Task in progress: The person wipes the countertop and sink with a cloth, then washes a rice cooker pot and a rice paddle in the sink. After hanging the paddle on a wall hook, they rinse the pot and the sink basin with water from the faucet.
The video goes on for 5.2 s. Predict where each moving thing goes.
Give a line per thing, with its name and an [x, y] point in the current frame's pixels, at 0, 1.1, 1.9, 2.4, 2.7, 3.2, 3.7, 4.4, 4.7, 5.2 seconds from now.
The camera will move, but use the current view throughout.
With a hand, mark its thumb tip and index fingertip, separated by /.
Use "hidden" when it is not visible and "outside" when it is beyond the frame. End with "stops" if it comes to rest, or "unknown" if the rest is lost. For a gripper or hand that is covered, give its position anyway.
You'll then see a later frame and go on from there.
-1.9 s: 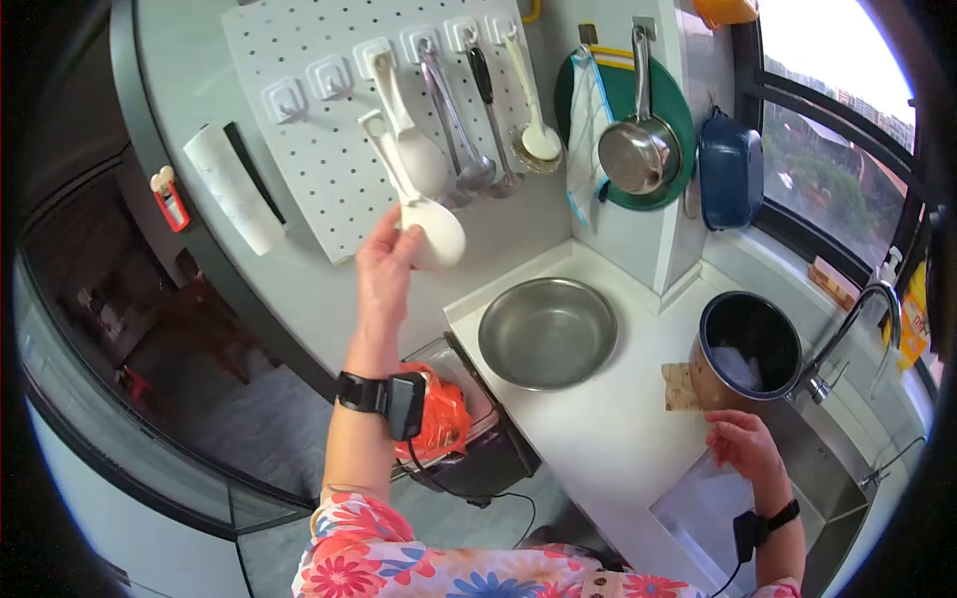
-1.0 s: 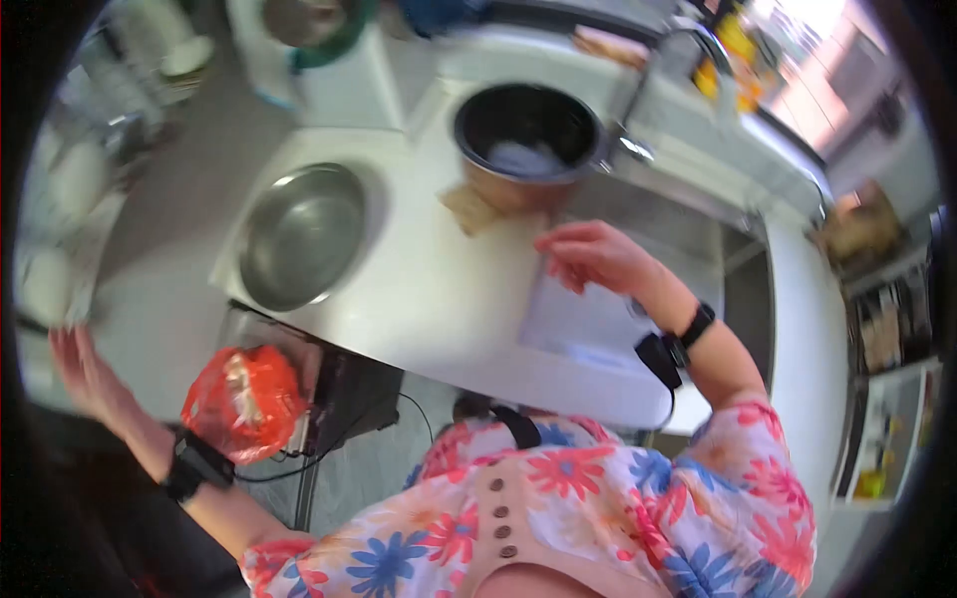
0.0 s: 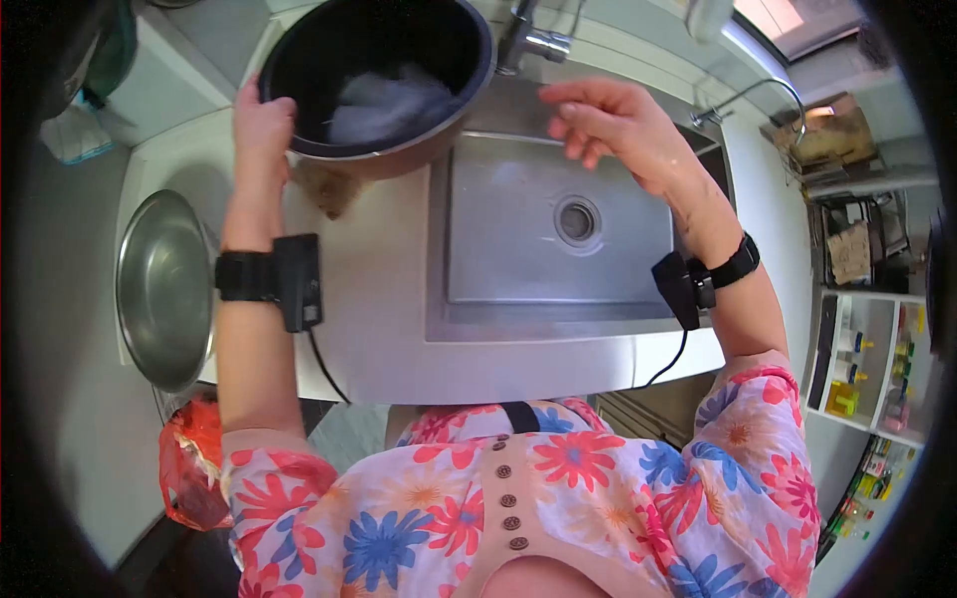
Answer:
black and copper rice cooker pot: [380, 84] [354, 83] [353, 78] stops
white dishcloth: [389, 108] [361, 91] [364, 86] [417, 126] [360, 94] [420, 118] [348, 76] [370, 69] [388, 83] [428, 116]
left hand: [292, 105]/[275, 71] [275, 127]/[247, 91] [280, 125]/[246, 95] [280, 114]/[249, 87] [282, 117]/[250, 87] [279, 113]/[251, 84] stops
right hand: [562, 113]/[542, 103] [387, 127]/[385, 131] [393, 120]/[383, 125] [434, 140]/[424, 146] [390, 133]/[381, 137] [447, 130]/[438, 135] [373, 107]/[370, 105] [368, 79]/[365, 80] [329, 129]/[320, 130] [451, 117]/[459, 120]

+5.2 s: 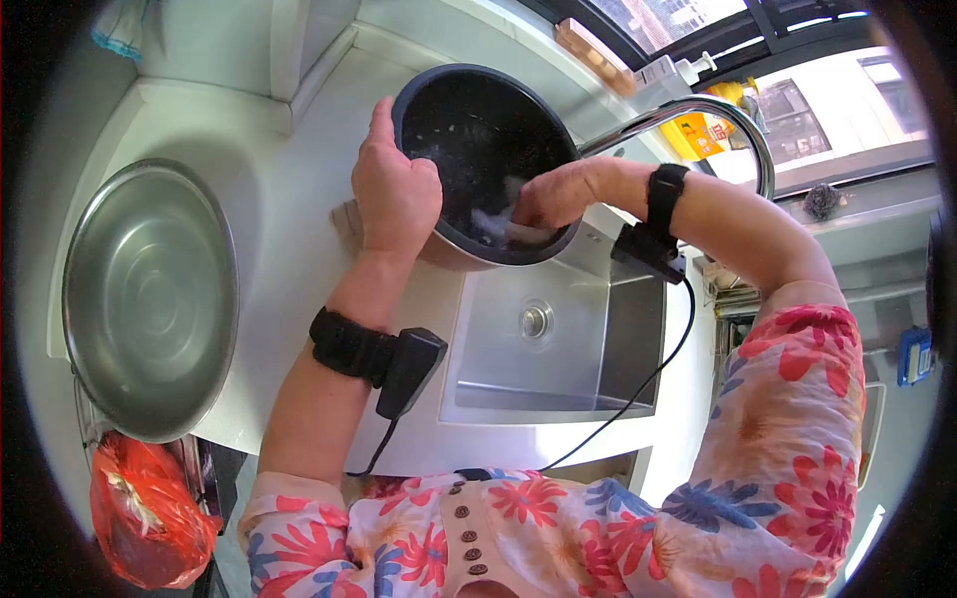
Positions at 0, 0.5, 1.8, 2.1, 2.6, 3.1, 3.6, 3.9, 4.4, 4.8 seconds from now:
white dishcloth: [501, 220] [520, 166] [520, 160] [458, 127] [483, 216] [540, 201] [648, 240] [641, 311] [603, 335] [600, 352]
left hand: [408, 160]/[385, 102] [415, 153]/[396, 97] [417, 149]/[405, 92] [418, 149]/[404, 94] [415, 139]/[405, 90] [429, 139]/[420, 90] [500, 174]/[504, 122] [617, 302]/[611, 318] [597, 321]/[604, 327] [624, 342]/[617, 344]
right hand: [538, 237]/[534, 239] [547, 196]/[542, 194] [542, 200]/[542, 195] [476, 162]/[463, 159] [444, 225]/[425, 226] [544, 186]/[523, 178] [690, 238]/[684, 212] [669, 316]/[666, 293] [617, 320]/[612, 304] [602, 315]/[589, 317]

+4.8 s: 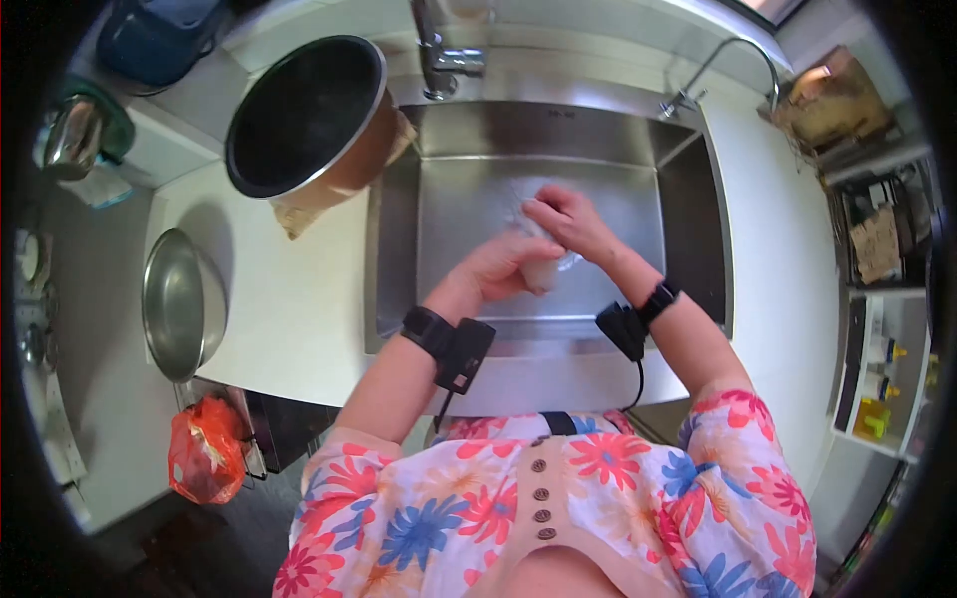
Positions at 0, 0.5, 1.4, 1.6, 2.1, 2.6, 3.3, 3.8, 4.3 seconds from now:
black and copper rice cooker pot: [313, 121] [313, 121] [313, 121] [313, 121] [317, 151] [386, 176] [621, 233] stops
white dishcloth: [540, 254] [515, 232] [483, 237] [477, 237] [374, 286] [338, 305] [326, 312] [327, 319] [331, 324]
left hand: [551, 232]/[560, 239] [536, 256]/[537, 253] [501, 279]/[495, 267] [463, 257]/[455, 244] [371, 313]/[357, 294] [343, 321]/[330, 304] [329, 326]/[318, 310] [329, 333]/[318, 317] [332, 339]/[320, 321]
right hand: [532, 203]/[532, 211] [552, 253]/[526, 217] [507, 293]/[508, 282] [486, 250]/[480, 233] [357, 106]/[358, 119] [468, 151]/[473, 151] [682, 218]/[679, 211] [684, 208]/[683, 197] [680, 198]/[687, 204]

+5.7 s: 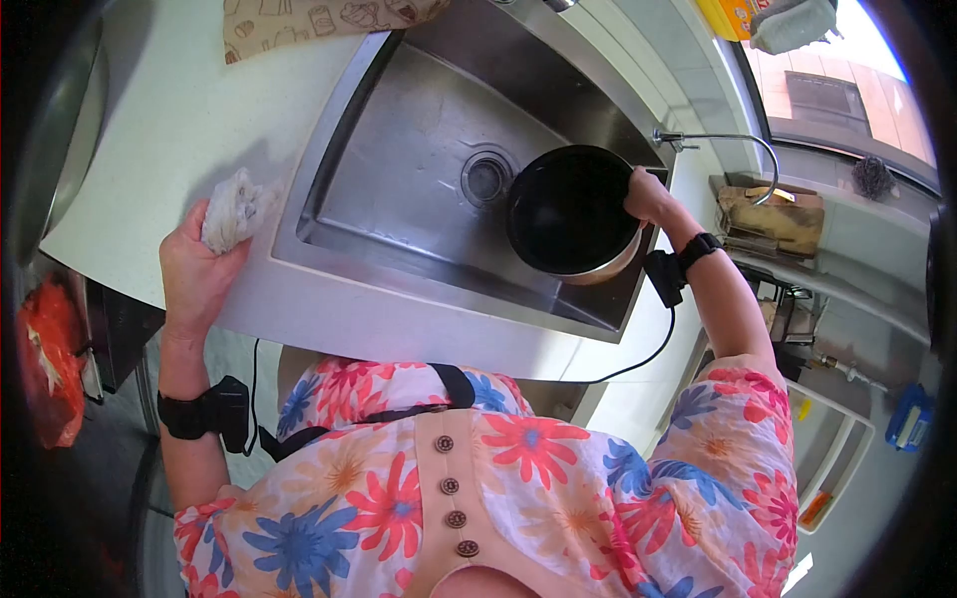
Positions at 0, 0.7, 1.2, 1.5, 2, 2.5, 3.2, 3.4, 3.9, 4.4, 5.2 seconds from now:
black and copper rice cooker pot: [576, 214] [571, 210] [577, 221] [582, 222] [571, 205] [575, 196] [572, 184] [583, 186] [596, 169] [549, 150] outside
white dishcloth: [235, 209] [225, 197] [224, 173] stops
left hand: [242, 233]/[235, 205] [243, 227]/[223, 192] [422, 223]/[431, 174] [563, 287]/[565, 257] [556, 261]/[562, 252] [553, 242]/[556, 238] [535, 247]/[535, 247] [545, 248]/[548, 246] [507, 208]/[517, 172] [441, 200]/[434, 156] outside
right hand: [631, 198]/[637, 185] [629, 186]/[633, 193] [642, 216]/[645, 219] [647, 223]/[651, 229] [620, 173]/[622, 168] [596, 142]/[591, 136] [544, 114]/[544, 117] [571, 121]/[563, 117] [705, 202]/[700, 193] [681, 234]/[678, 218] unknown

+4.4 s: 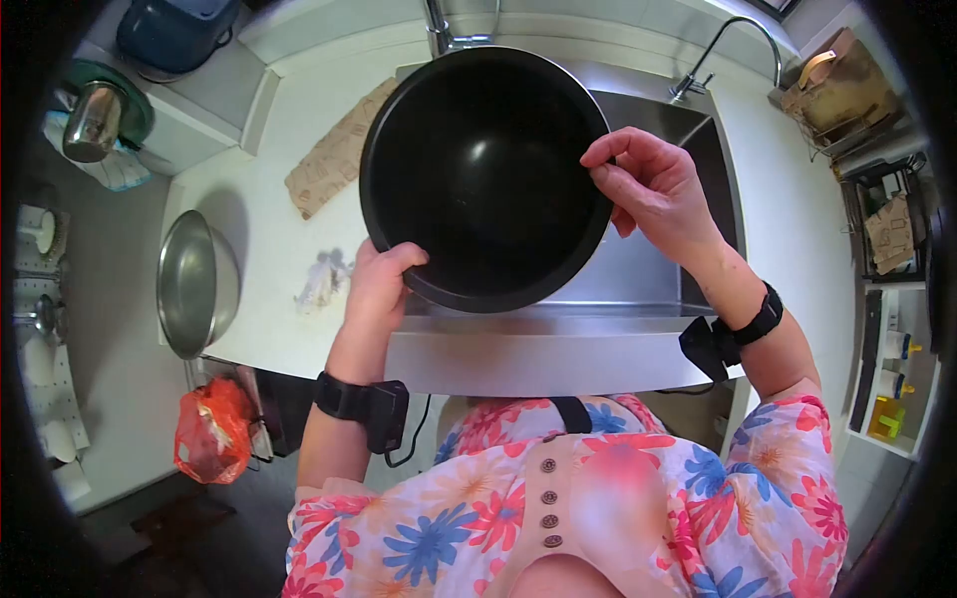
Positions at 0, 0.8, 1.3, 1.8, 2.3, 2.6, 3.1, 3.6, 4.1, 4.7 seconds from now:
black and copper rice cooker pot: [486, 179] [312, 120] stops
chrome gooseneck faucet spout: [435, 18] [324, 5] [358, 15] [428, 37] stops
left hand: [421, 253]/[421, 226] [249, 168]/[257, 163] [261, 153]/[270, 164] [242, 172]/[251, 171] [333, 298]/[323, 267] [336, 293]/[321, 265] [333, 287]/[318, 260] stops
right hand: [600, 173]/[585, 162] outside outside [528, 47]/[506, 23] [534, 97]/[516, 74] [505, 195]/[503, 199] [534, 244]/[539, 250] [551, 229]/[554, 231] [451, 138]/[442, 146] [480, 187]/[480, 194]

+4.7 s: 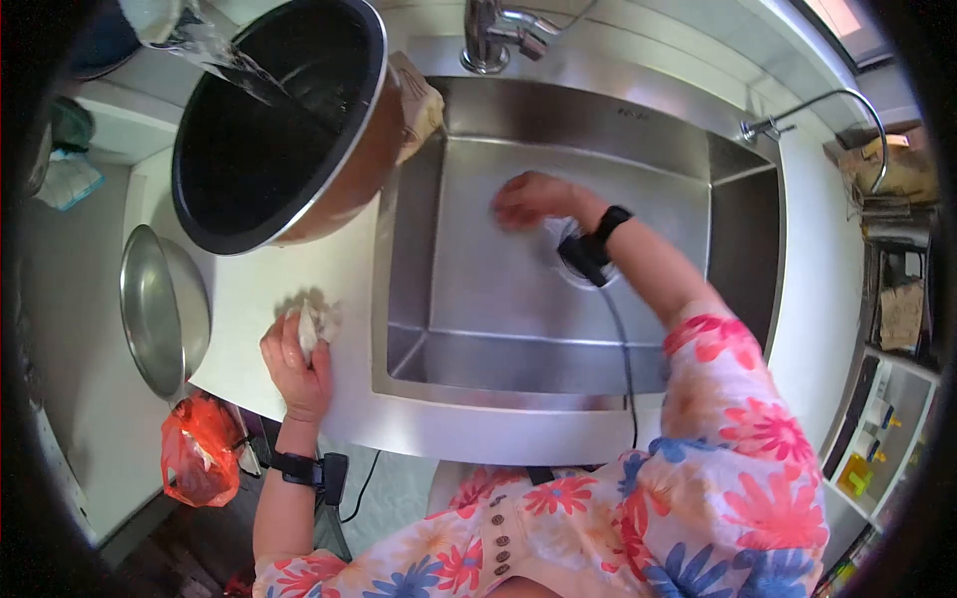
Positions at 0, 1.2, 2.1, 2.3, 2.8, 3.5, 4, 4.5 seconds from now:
right hand: [504, 207]/[501, 212] [596, 235]/[598, 232] [600, 8]/[592, 8] [584, 3]/[578, 2] [584, 239]/[582, 229] [581, 280]/[584, 270] [589, 279]/[590, 272] [580, 265]/[584, 251]

